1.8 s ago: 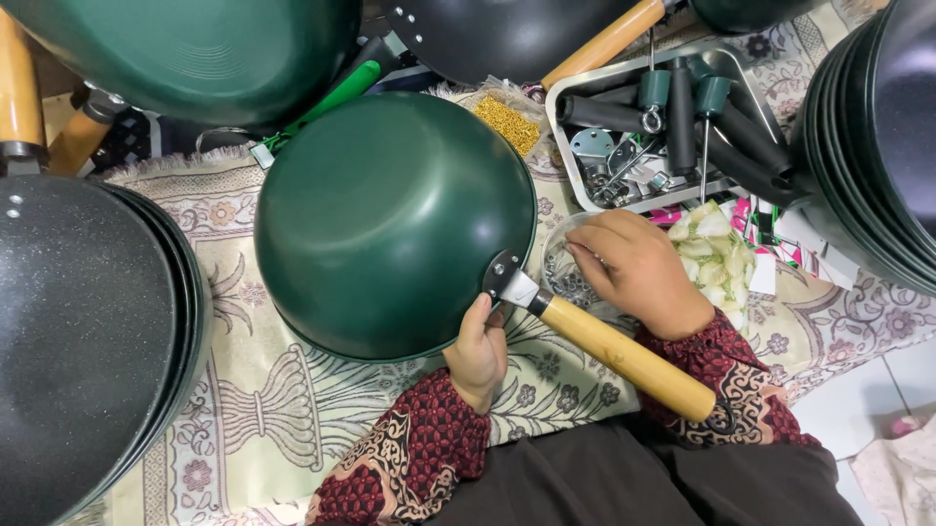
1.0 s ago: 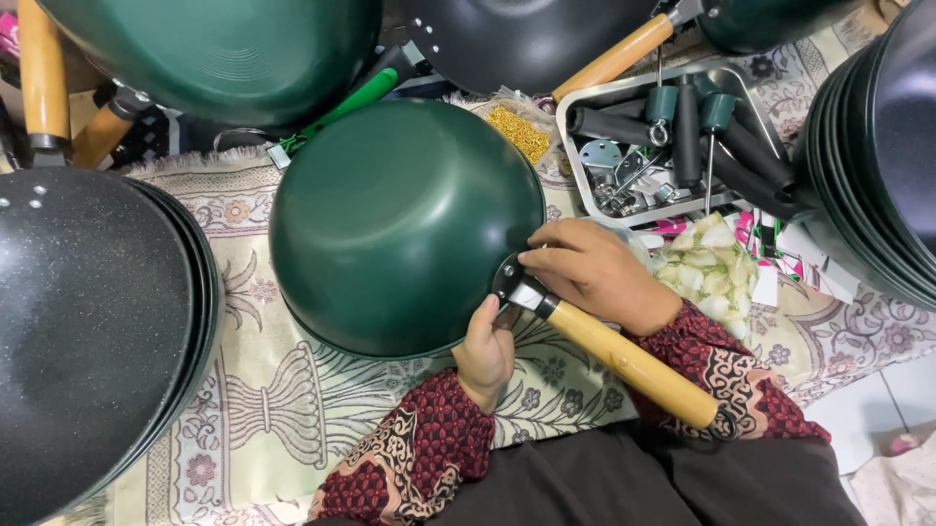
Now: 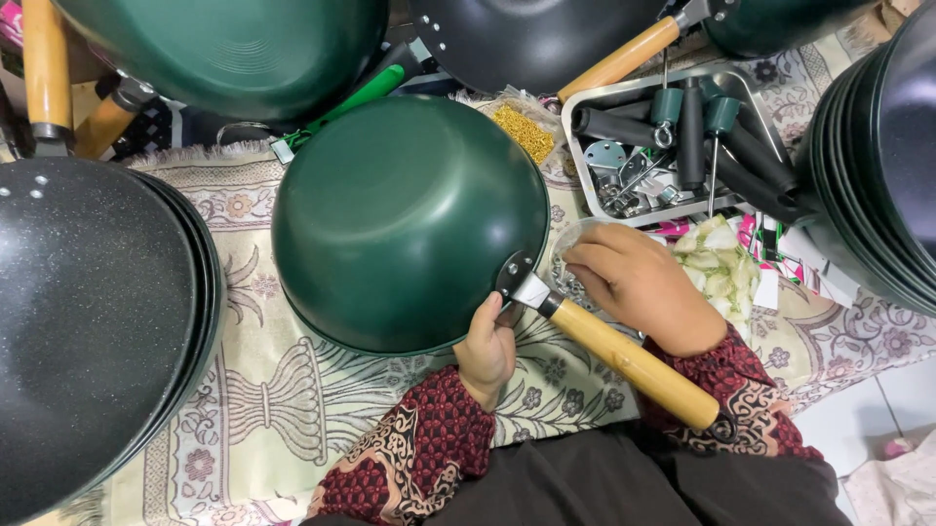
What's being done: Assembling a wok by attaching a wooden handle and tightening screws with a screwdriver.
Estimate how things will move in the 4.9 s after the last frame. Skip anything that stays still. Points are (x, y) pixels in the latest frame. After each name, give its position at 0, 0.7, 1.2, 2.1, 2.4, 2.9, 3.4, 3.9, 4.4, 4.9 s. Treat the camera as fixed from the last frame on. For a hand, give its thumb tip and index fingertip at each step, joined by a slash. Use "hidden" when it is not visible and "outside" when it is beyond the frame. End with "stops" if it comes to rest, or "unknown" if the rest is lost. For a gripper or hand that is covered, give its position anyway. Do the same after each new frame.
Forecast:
right hand: (572, 258)/(573, 260) (568, 284)/(573, 277) (569, 278)/(571, 274) (566, 278)/(567, 272) (565, 278)/(568, 273) stops

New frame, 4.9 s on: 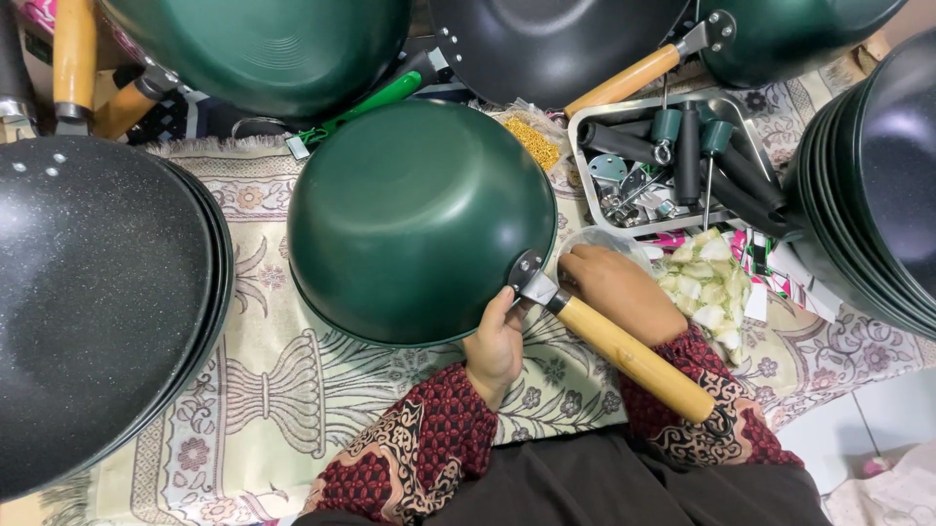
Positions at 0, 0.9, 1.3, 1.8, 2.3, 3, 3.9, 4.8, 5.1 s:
right hand: (562, 284)/(572, 275) (563, 285)/(571, 277) (568, 283)/(572, 275) (547, 264)/(539, 260) (539, 260)/(538, 261) (531, 266)/(523, 273) (523, 276)/(514, 281) (519, 283)/(515, 281) (536, 286)/(532, 275)

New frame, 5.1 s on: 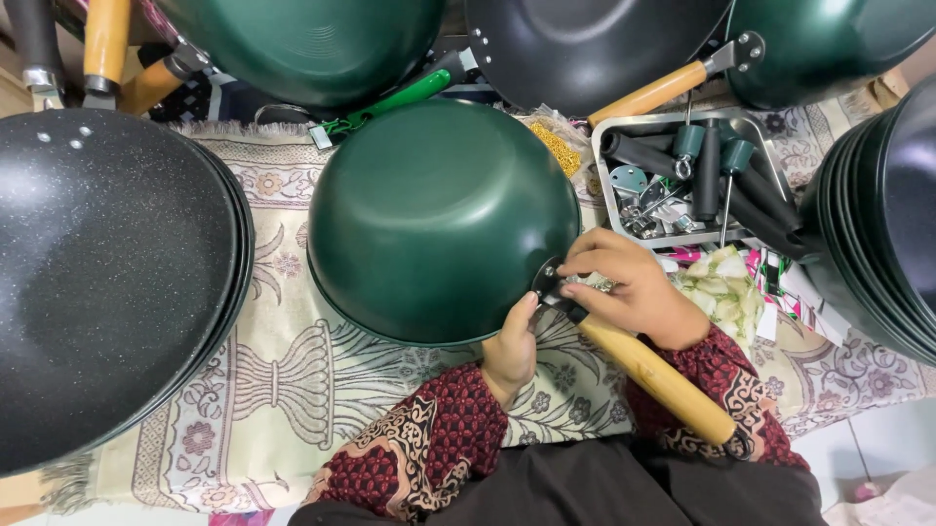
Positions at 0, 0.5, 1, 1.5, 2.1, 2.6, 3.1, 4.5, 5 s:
green wok with wooden handle: (445, 225) (448, 225) (469, 235) (493, 266) (478, 288) (491, 284) (583, 221) (513, 265) (514, 264)
clear plastic tub of nuts and screws: (643, 263) (643, 263) (643, 263) (643, 263) (643, 263) (643, 263) (643, 263) (658, 296) (725, 345)
left hand: (543, 301)/(522, 269) (541, 299)/(519, 268) (549, 307)/(534, 279) (561, 344)/(552, 316) (564, 369)/(554, 343) (645, 392)/(645, 372) (710, 409)/(683, 347) (619, 382)/(614, 349) (608, 378)/(612, 343)
right hand: (561, 289)/(557, 278) (618, 357)/(595, 317) (656, 407)/(625, 339) (679, 461)/(649, 394) (665, 474)/(636, 386) (696, 489)/(666, 399) (744, 492)/(675, 390) (687, 377)/(682, 341) (795, 411)/(795, 394)

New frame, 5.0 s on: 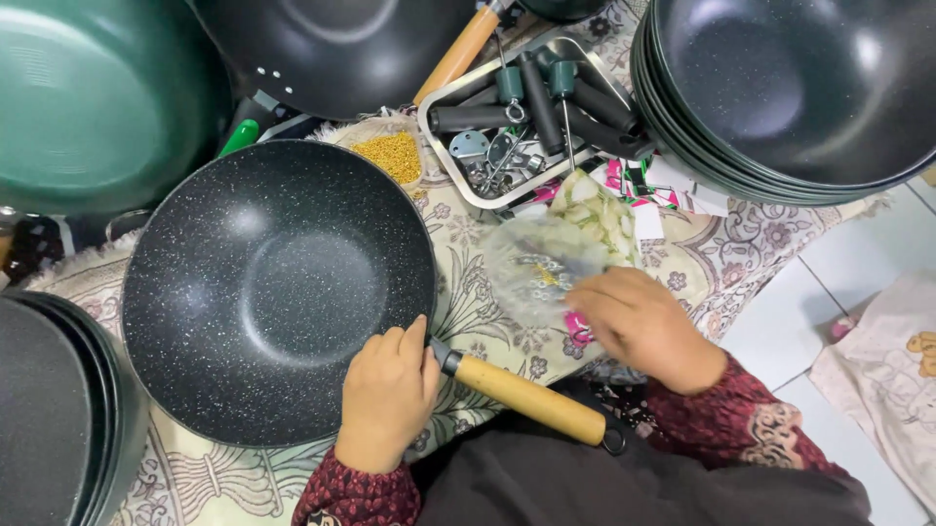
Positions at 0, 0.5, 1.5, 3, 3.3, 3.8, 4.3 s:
green wok with wooden handle: (284, 292) (287, 291) (272, 329) (278, 339) (280, 360) (320, 356) (355, 357)
clear plastic tub of nuts and screws: (541, 270) (694, 227) (677, 240) (675, 216) stops
green and white patterned cloth: (594, 219) (614, 221) (574, 205) stops
red stars-and-stripes screwdriver: (543, 257) (543, 257) (543, 257) (564, 277) (585, 262) (591, 264) (569, 267)
left hand: (427, 349)/(418, 317) (401, 390)/(382, 343) (348, 468)/(320, 418) (358, 479)/(339, 446) (304, 480)/(278, 443) (223, 475)/(158, 462) (255, 476)/(183, 445)
right hand: (589, 308)/(574, 295) (698, 273)/(691, 268) (652, 266)/(657, 259) (601, 281)/(593, 269) (641, 265)/(631, 259) (634, 305)/(636, 262) (631, 301)/(621, 269)

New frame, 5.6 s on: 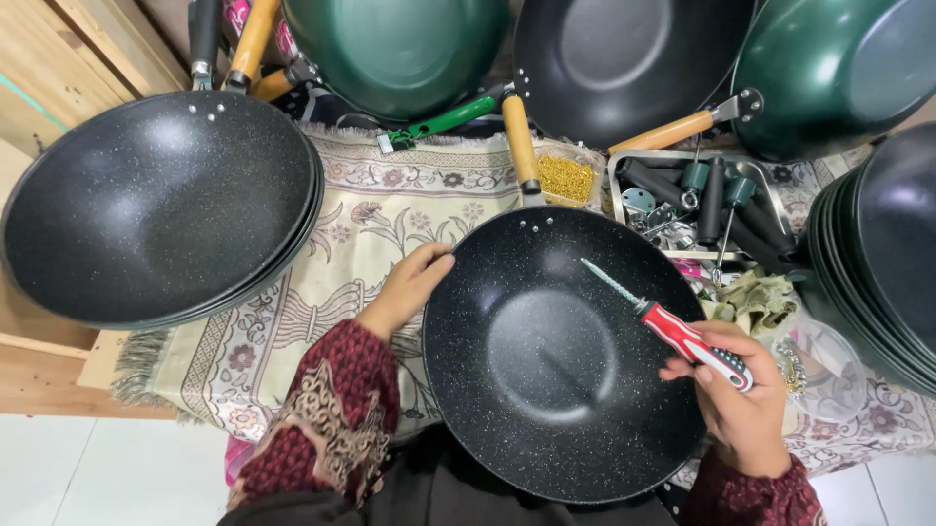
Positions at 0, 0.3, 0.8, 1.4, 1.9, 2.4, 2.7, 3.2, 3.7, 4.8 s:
green wok with wooden handle: (566, 354) (570, 353) (579, 336) (568, 326) stops
red stars-and-stripes screwdriver: (670, 327) (671, 333) (675, 307) (588, 238) (575, 247) (570, 248) (566, 247) (565, 249) (569, 241) (568, 242)
left hand: (448, 262)/(455, 251) (516, 197)/(529, 187) (502, 227)/(524, 179) (486, 230)/(503, 181) (478, 231)/(502, 180) (479, 230)/(502, 180) stops
right hand: (701, 371)/(711, 338) (703, 377)/(709, 344) (709, 345)/(711, 313) (614, 279)/(606, 246) (601, 284)/(593, 254) (594, 284)/(585, 257) (581, 288)/(580, 267) (591, 300)/(581, 266) (586, 277)/(588, 260) (592, 285)/(582, 268)

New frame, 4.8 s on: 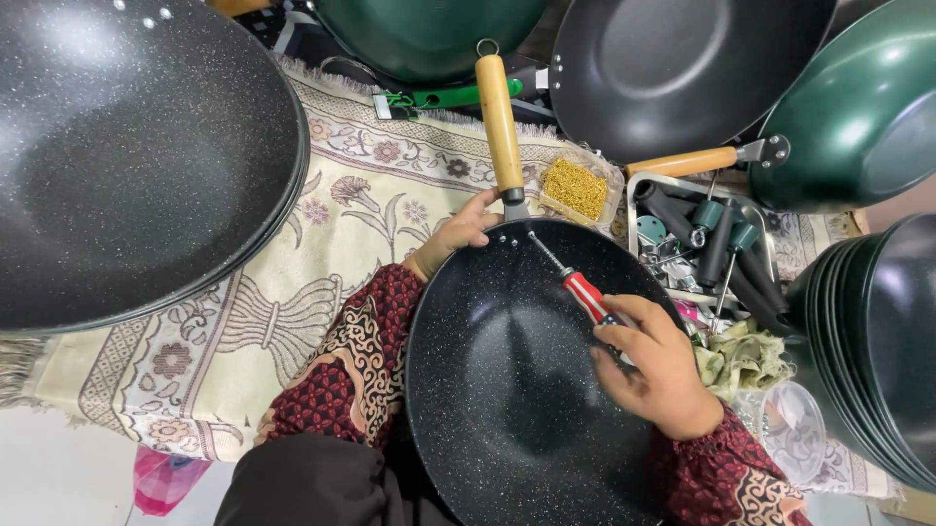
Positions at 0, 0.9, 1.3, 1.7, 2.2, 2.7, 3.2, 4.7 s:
right hand: (600, 348)/(595, 327) (600, 342)/(601, 326) (597, 346)/(620, 315) (614, 341)/(614, 323) (603, 346)/(621, 316) (605, 340)/(610, 317) (596, 340)/(617, 309) (593, 341)/(608, 316)

